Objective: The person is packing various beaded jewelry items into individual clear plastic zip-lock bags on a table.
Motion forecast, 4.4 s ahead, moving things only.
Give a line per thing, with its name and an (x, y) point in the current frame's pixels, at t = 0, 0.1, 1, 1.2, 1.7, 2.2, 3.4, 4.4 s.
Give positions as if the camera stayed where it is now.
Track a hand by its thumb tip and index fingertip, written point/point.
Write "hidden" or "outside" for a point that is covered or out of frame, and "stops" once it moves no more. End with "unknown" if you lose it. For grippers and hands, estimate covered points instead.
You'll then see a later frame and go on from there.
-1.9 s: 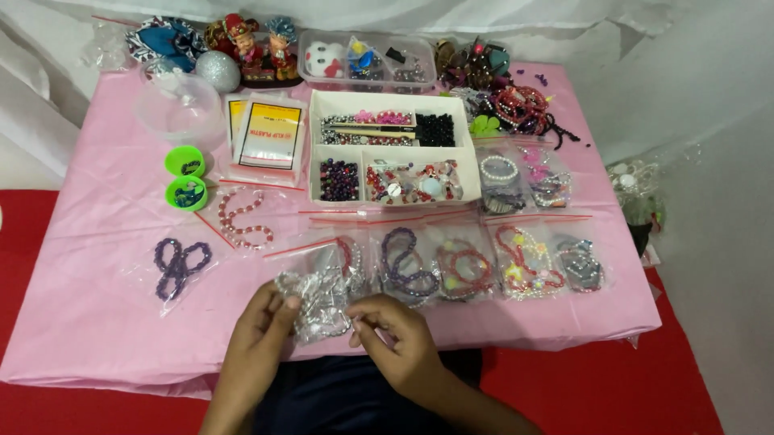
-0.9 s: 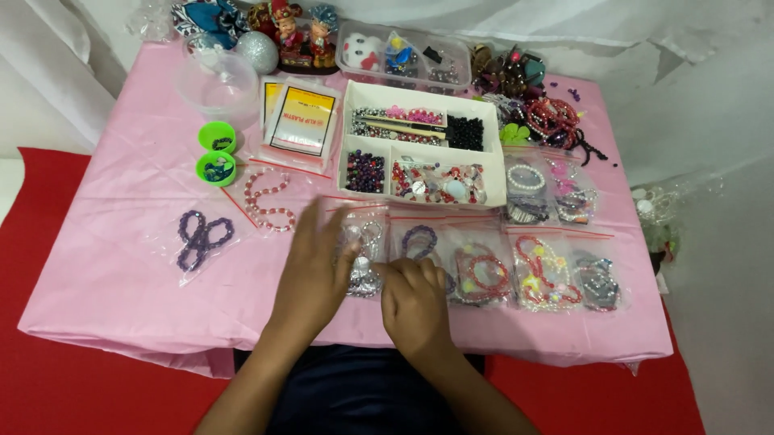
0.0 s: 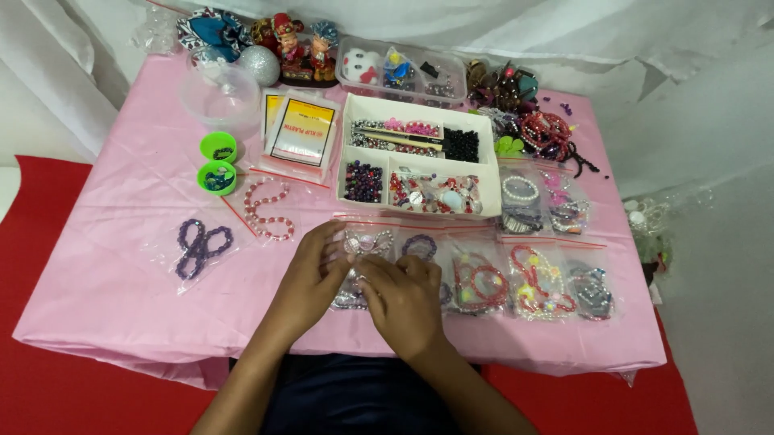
clear zip bag with red seal: (273, 208) (273, 208) (267, 203) (276, 206) (284, 215) (387, 188) (387, 228) (395, 232)
red and white bead necklace: (267, 210) (267, 210) (265, 201) (279, 205) (285, 220) (389, 191) hidden hidden
left hand: (349, 256)/(343, 224) (343, 256)/(346, 227) (301, 244)/(275, 216) (277, 231)/(277, 225) (247, 218)/(254, 216) (359, 159)/(370, 157) (396, 216)/(393, 222) (408, 227)/(407, 222)
right hand: (358, 283)/(355, 265) (356, 290)/(362, 262) (383, 314)/(374, 303) (385, 316)/(372, 309) (404, 281)/(391, 275) (443, 193)/(443, 202) (398, 223)/(410, 230) (401, 229)/(390, 236)

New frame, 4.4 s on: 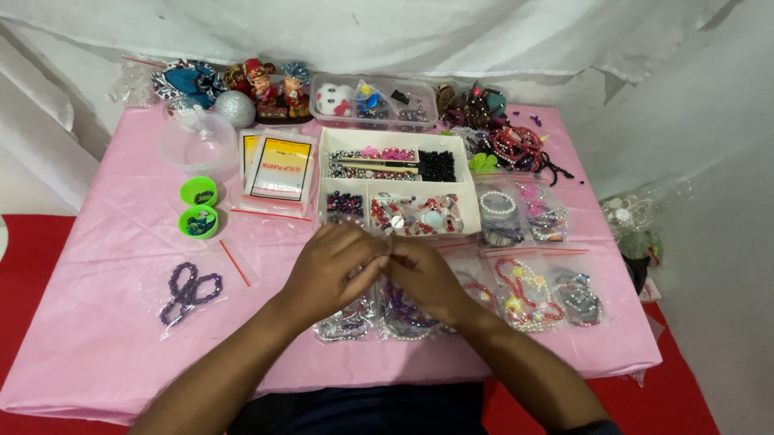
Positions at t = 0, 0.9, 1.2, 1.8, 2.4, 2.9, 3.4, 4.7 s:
clear zip bag with red seal: (375, 263) (369, 226) (374, 232) (347, 192) (384, 255) (398, 219) (384, 193) (366, 235)
red and white bead necklace: hidden (353, 221) (366, 232) (446, 179) (399, 241) (412, 208) (490, 205) (416, 189)
left hand: (385, 259)/(385, 253) (363, 243)/(357, 204) (363, 252)/(365, 225) (308, 197)/(317, 198) (386, 258)/(397, 235) (365, 240)/(362, 239) (338, 206)/(347, 212) (368, 249)/(348, 242)
right hand: (380, 260)/(370, 267) (394, 237)/(386, 236) (392, 249)/(394, 233) (503, 166)/(488, 162) (433, 209)/(408, 220) (475, 175)/(459, 183) (526, 157)/(521, 172) (477, 145)/(455, 135)

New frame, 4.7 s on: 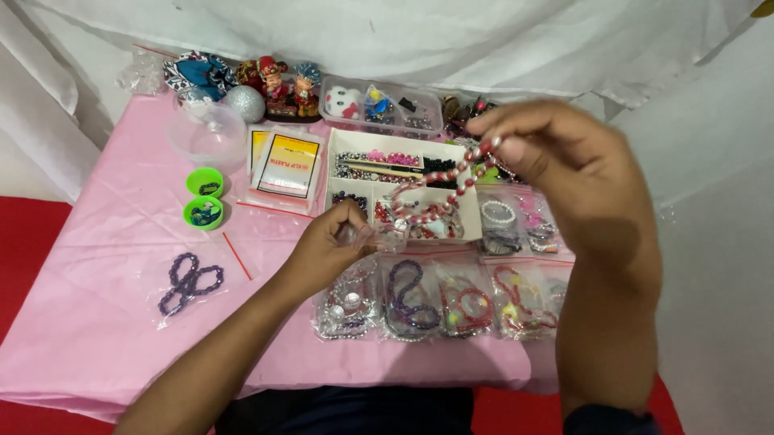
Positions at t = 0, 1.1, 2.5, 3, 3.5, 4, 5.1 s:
clear zip bag with red seal: (377, 232) (396, 233) (361, 253) (372, 257) (407, 236) (402, 213) (389, 218)
red and white bead necklace: (445, 185) (400, 207) (363, 248) (372, 253) (412, 240) (401, 213) (389, 220)
left hand: (378, 246)/(360, 238) (384, 246)/(388, 240) (380, 234)/(384, 223) (385, 239)/(392, 221) (388, 259)/(395, 246) (364, 217)/(363, 201) (343, 196)/(338, 198)
right hand: (507, 146)/(486, 136) (431, 170)/(419, 159) (391, 247)/(381, 226) (406, 243)/(390, 234) (449, 211)/(439, 201) (449, 202)/(457, 204) (436, 220)/(429, 211)

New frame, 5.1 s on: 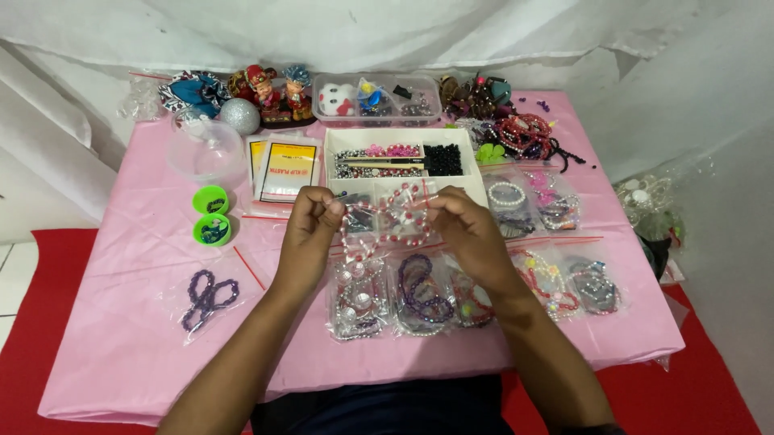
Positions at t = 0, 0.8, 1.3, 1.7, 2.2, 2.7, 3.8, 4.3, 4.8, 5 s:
clear zip bag with red seal: (385, 219) (402, 208) (383, 217) (378, 228) (384, 236) (382, 228) (371, 219) (372, 219) (404, 258) (403, 261)
red and white bead necklace: (385, 221) (402, 212) (385, 218) (381, 229) (383, 241) (379, 231) (375, 220) (376, 219) (410, 254) (408, 259)
left hand: (336, 202)/(331, 205) (364, 227)/(348, 221) (365, 230)/(370, 208) (352, 234)/(363, 216) (361, 231)/(380, 201) (391, 258)/(377, 218) (353, 214)/(353, 213) (363, 217)/(356, 211) (391, 259)/(399, 231) (393, 263)/(398, 233)
right hand: (434, 214)/(424, 207) (446, 201)/(433, 185) (432, 213)/(429, 190) (421, 229)/(413, 200) (400, 245)/(387, 243) (395, 243)/(390, 240) (413, 235)/(402, 212) (416, 222)/(412, 209) (417, 213)/(416, 205) (408, 221)/(411, 211)

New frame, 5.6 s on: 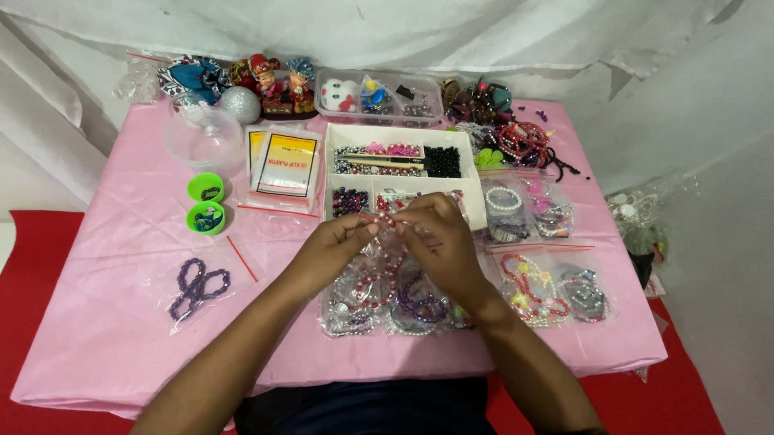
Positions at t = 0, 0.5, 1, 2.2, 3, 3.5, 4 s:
clear zip bag with red seal: (375, 266) (372, 266) (383, 247) (387, 245) (391, 259) (390, 269) (383, 277)
red and white bead necklace: (379, 263) (376, 275) (386, 249) (388, 248) (392, 266) (393, 277) (387, 284)
left hand: (377, 227)/(390, 223) (376, 225)/(389, 221) (375, 248)/(382, 234) (388, 248)/(390, 237) (368, 223)/(370, 216) (378, 231)/(375, 230) (388, 241)/(384, 235)
right hand: (402, 223)/(394, 217) (391, 231)/(383, 220) (405, 229)/(404, 221) (410, 219)/(407, 222) (398, 234)/(406, 208) (391, 241)/(387, 230) (389, 237)/(385, 233)

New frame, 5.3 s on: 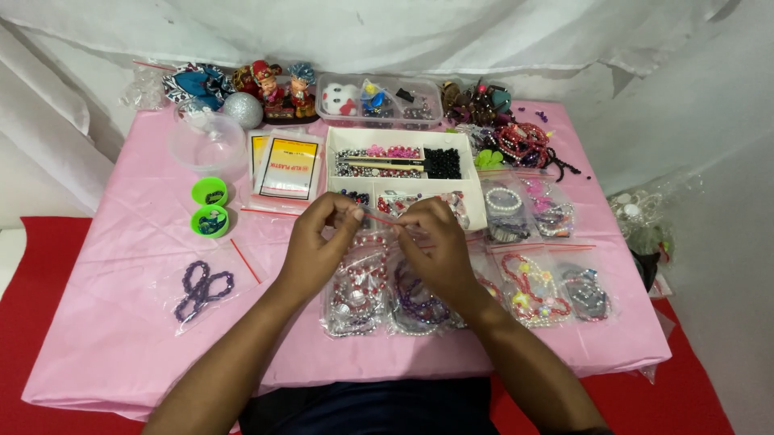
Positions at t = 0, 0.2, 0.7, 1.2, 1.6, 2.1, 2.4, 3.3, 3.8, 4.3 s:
clear zip bag with red seal: (364, 261) (365, 261) (364, 273) (363, 272) (363, 267) (361, 245) (365, 246) (340, 214) (356, 295) (353, 291)
red and white bead necklace: (364, 268) (365, 269) (364, 279) (363, 279) (362, 277) (358, 253) (363, 255) (340, 226) (358, 297) (355, 291)
left hand: (361, 214)/(360, 214) (361, 213)/(361, 216) (381, 234)/(380, 226) (381, 235)/(376, 231) (368, 224)/(367, 224) (350, 204)/(350, 207) (353, 209)/(356, 208) (298, 201)/(304, 206) (333, 286)/(326, 283) (260, 293)/(259, 277)
right hand: (398, 229)/(395, 226) (400, 228)/(394, 226) (388, 236)/(386, 231) (386, 239)/(386, 233) (393, 236)/(390, 235) (399, 230)/(395, 228) (406, 221)/(402, 223) (489, 196)/(483, 193) (426, 297)/(415, 283) (355, 343)/(348, 300)

